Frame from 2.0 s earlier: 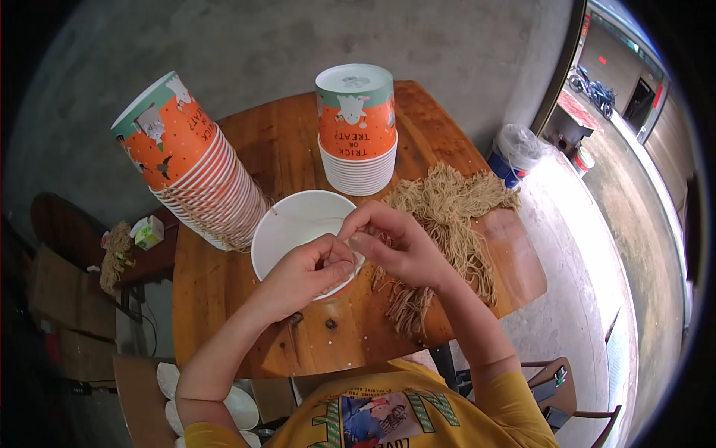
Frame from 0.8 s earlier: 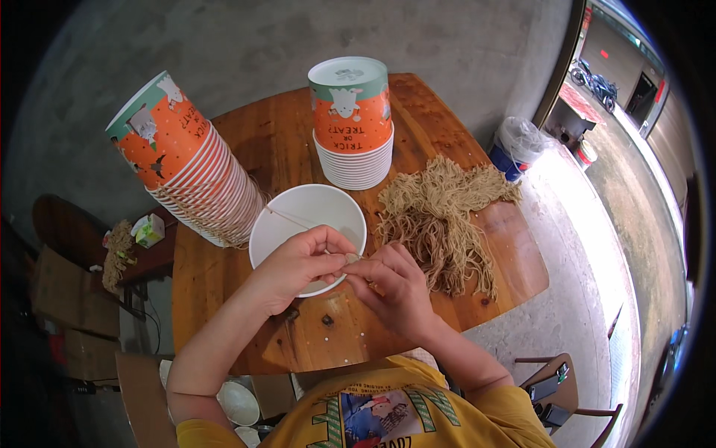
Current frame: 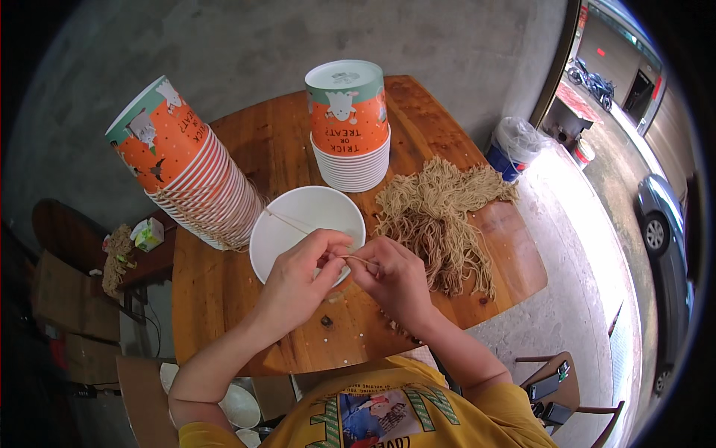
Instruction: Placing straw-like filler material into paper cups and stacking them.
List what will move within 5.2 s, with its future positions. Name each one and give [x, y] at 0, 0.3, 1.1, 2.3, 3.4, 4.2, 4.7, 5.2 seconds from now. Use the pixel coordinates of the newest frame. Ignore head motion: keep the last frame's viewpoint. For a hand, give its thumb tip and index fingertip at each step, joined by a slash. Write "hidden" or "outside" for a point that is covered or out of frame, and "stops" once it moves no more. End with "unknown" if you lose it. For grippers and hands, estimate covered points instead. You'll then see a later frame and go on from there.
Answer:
piece of twine: [336, 251] [334, 249] [334, 247] [339, 255] [341, 252] [348, 262] [343, 269] [340, 265]
left hand: [339, 261]/[344, 241] [336, 261]/[341, 238] [334, 264]/[333, 257] [343, 268]/[340, 241] [349, 271]/[350, 240] [341, 260]/[340, 257] [332, 266]/[337, 260] [333, 303]/[345, 297]
right hand: [352, 264]/[359, 259] [350, 264]/[357, 259] [347, 270]/[351, 262] [355, 270]/[361, 265] [363, 269]/[362, 263] [361, 288]/[363, 284] [352, 300]/[353, 296] [360, 317]/[357, 308]

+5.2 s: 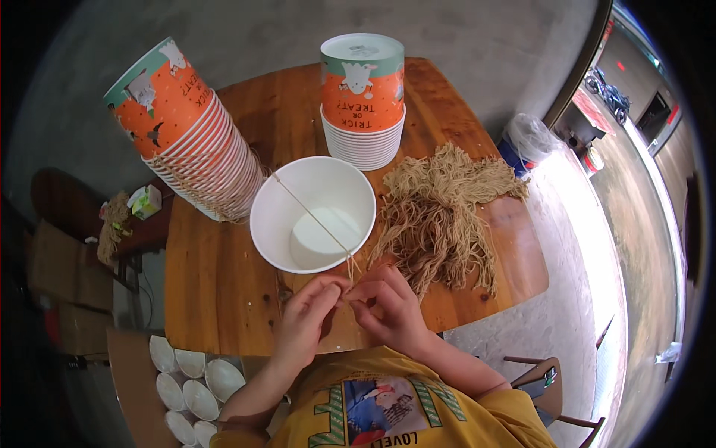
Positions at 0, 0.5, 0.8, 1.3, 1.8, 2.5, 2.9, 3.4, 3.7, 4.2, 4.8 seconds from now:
orange Halloween paper bucket: [313, 215] [325, 210] [324, 206] [344, 199] [347, 202] [345, 198] [281, 185] [85, 71] [122, 75] [148, 90] [152, 98]
piece of twine: [341, 246] [340, 246] [332, 243] [344, 234] [345, 239] [378, 182] [329, 86] [155, 13] [151, 101] [175, 122] [176, 157]
left hand: [331, 287]/[343, 281] [348, 279]/[354, 275] [339, 270]/[344, 268] [334, 268]/[342, 268] [336, 264]/[340, 264] [306, 252]/[304, 235] [276, 307]/[204, 209] unknown
right hand: [358, 303]/[356, 294] [361, 310]/[355, 300] [360, 317]/[350, 313] [349, 317]/[340, 310] [358, 336]/[346, 329] [406, 242]/[399, 212] [381, 127]/[386, 142] [186, 2]/[178, 5] [170, 65]/[167, 60] [188, 104]/[185, 94] [217, 111]/[210, 93]

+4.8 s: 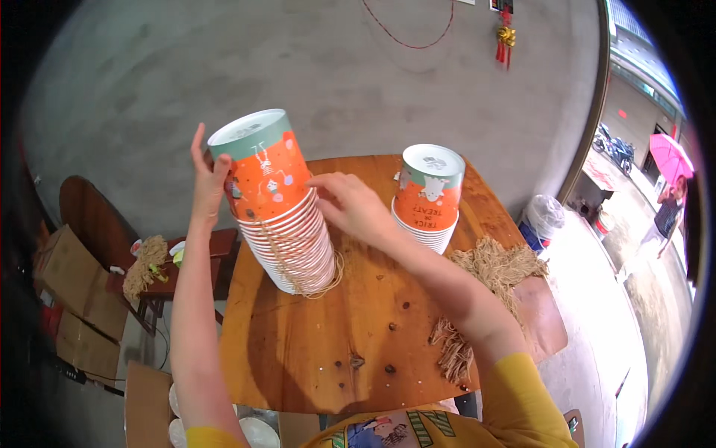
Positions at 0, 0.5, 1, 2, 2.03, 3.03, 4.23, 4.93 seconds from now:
orange Halloween paper bucket: [428, 188] [428, 189] [429, 188] [433, 227] [432, 231] [386, 288] [386, 287] [395, 309]
piece of twine: hidden hidden hidden hidden hidden [443, 294] [410, 371] [437, 320]
left hand: [226, 151]/[201, 128] [341, 271]/[331, 244] [415, 263]/[402, 224] [419, 301]/[411, 273] [411, 300]/[407, 276] [381, 332]/[390, 319] [402, 370]/[399, 368] [373, 322]/[375, 318]
right hand: [323, 199]/[318, 181] [428, 179]/[435, 173] [429, 175]/[435, 169] [500, 229]/[501, 222] [495, 236]/[496, 230] [453, 293]/[450, 292] [423, 371]/[419, 365] [437, 329]/[439, 325]

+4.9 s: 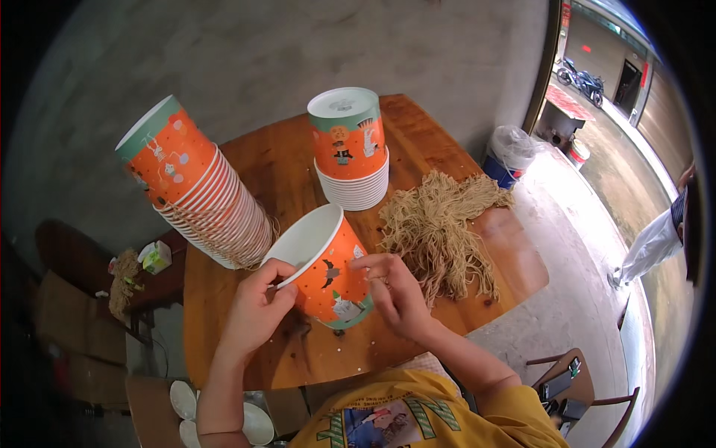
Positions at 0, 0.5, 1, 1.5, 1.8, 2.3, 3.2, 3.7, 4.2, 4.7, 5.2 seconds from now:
piece of twine: [367, 272] [355, 280] [346, 289] [344, 286] [345, 285] [349, 290] [371, 273] [349, 266] [354, 269] [355, 265] [372, 259]
left hand: [292, 285]/[295, 280] [317, 288]/[323, 270] [336, 302]/[345, 279] [333, 299]/[329, 278] [330, 303]/[329, 269] [336, 308]/[339, 276] [349, 274]/[345, 271] [338, 245]/[342, 252] [352, 267]/[361, 265] [362, 265]/[369, 265] [363, 267]/[371, 271]
right hand: [369, 282]/[370, 277] [359, 285]/[359, 282] [349, 295]/[349, 300] [352, 291]/[359, 285] [353, 288]/[359, 284] [356, 289]/[361, 285] [377, 283]/[384, 265] [361, 283]/[366, 263] [349, 256]/[340, 251] [349, 240]/[341, 241] [382, 232]/[374, 234]

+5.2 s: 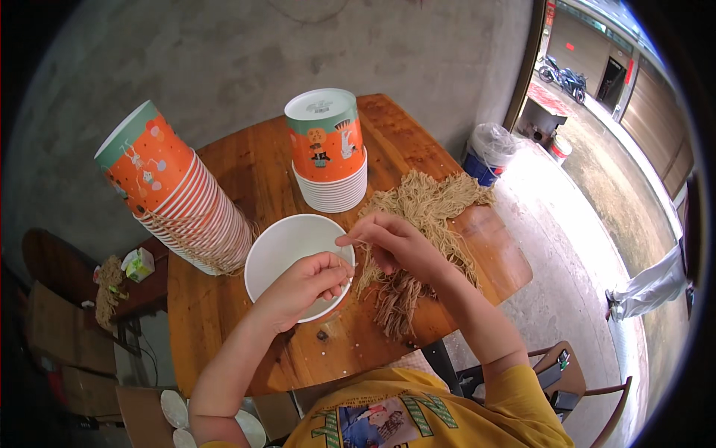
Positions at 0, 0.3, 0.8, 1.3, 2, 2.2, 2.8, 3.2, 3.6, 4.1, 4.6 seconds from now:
piece of twine: [352, 262] [352, 265] [335, 288] [359, 259] [351, 278] [355, 278] [353, 282] [351, 284] [351, 278] stops
left hand: [344, 271]/[352, 274] [347, 271]/[352, 275] [345, 268]/[349, 265] [344, 278]/[346, 263] [342, 280]/[347, 263] [342, 282]/[345, 276] [340, 280]/[342, 274] [341, 281]/[340, 275] [343, 278]/[340, 268] [345, 276]/[339, 253] [348, 277]/[343, 251]
right hand: [362, 235]/[354, 238] [358, 272]/[366, 263] [350, 291]/[352, 285] [364, 273]/[368, 238] [358, 284]/[364, 279] [358, 285]/[364, 281] [352, 287]/[358, 281] [351, 291]/[357, 281] [354, 287]/[359, 281] [359, 282]/[365, 271] [363, 285]/[368, 273]

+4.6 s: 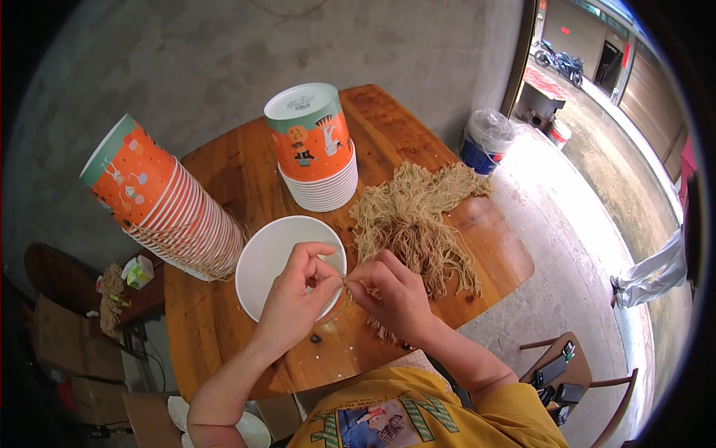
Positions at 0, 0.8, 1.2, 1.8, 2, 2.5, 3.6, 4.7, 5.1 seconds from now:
orange Halloween paper bucket: [290, 267] [290, 267] [290, 267] [291, 267] [289, 268] [289, 268] [290, 258] [302, 250] [309, 246]
piece of twine: [345, 282] [344, 283] [343, 286] [345, 290] [343, 296] [340, 303] [333, 299] [321, 337] [312, 338]
left hand: [337, 281]/[330, 253] [336, 285]/[335, 256] [338, 291]/[341, 260] [334, 282]/[333, 278] [332, 281]/[332, 277] [329, 278]/[329, 277] [327, 290]/[326, 279] [309, 302]/[318, 303] [299, 298]/[308, 304]
right hand: [353, 288]/[356, 277] [354, 290]/[355, 285] [347, 293]/[356, 286] [351, 294]/[356, 294] [349, 299]/[355, 300] [345, 308]/[347, 308] [336, 304]/[336, 305] [332, 381]/[331, 373] [322, 385]/[325, 377]

